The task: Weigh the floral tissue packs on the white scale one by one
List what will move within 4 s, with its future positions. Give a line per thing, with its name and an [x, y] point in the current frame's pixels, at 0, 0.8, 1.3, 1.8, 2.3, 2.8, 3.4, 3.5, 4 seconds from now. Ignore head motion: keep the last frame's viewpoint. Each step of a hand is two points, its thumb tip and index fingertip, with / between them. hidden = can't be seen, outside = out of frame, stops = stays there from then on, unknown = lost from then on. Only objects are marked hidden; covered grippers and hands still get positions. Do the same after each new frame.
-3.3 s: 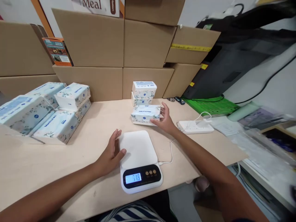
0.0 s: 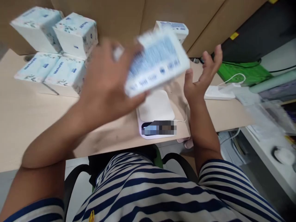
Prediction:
floral Manhua tissue pack: [152, 60] [158, 93] [159, 96] [163, 93] [163, 93] [163, 93] [162, 94] [160, 96] [154, 102]
left hand: [157, 106]/[147, 69] [147, 112]/[138, 76] [145, 119]/[141, 78] unknown
right hand: [188, 71]/[199, 54] [176, 72]/[164, 70] [170, 79]/[163, 74] [197, 65]/[180, 63] [203, 75]/[187, 64] [206, 77]/[184, 60] [199, 65]/[175, 60] [193, 64]/[171, 60] [161, 104]/[154, 79]

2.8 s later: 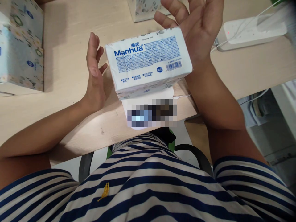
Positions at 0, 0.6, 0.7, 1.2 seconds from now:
floral Manhua tissue pack: [148, 62] [148, 64] [145, 69] [136, 80]
left hand: [85, 84]/[91, 37] [103, 97]/[94, 38] [112, 109]/[96, 40] [124, 104]/[96, 52]
right hand: outside outside outside [144, 84]/[123, 36]

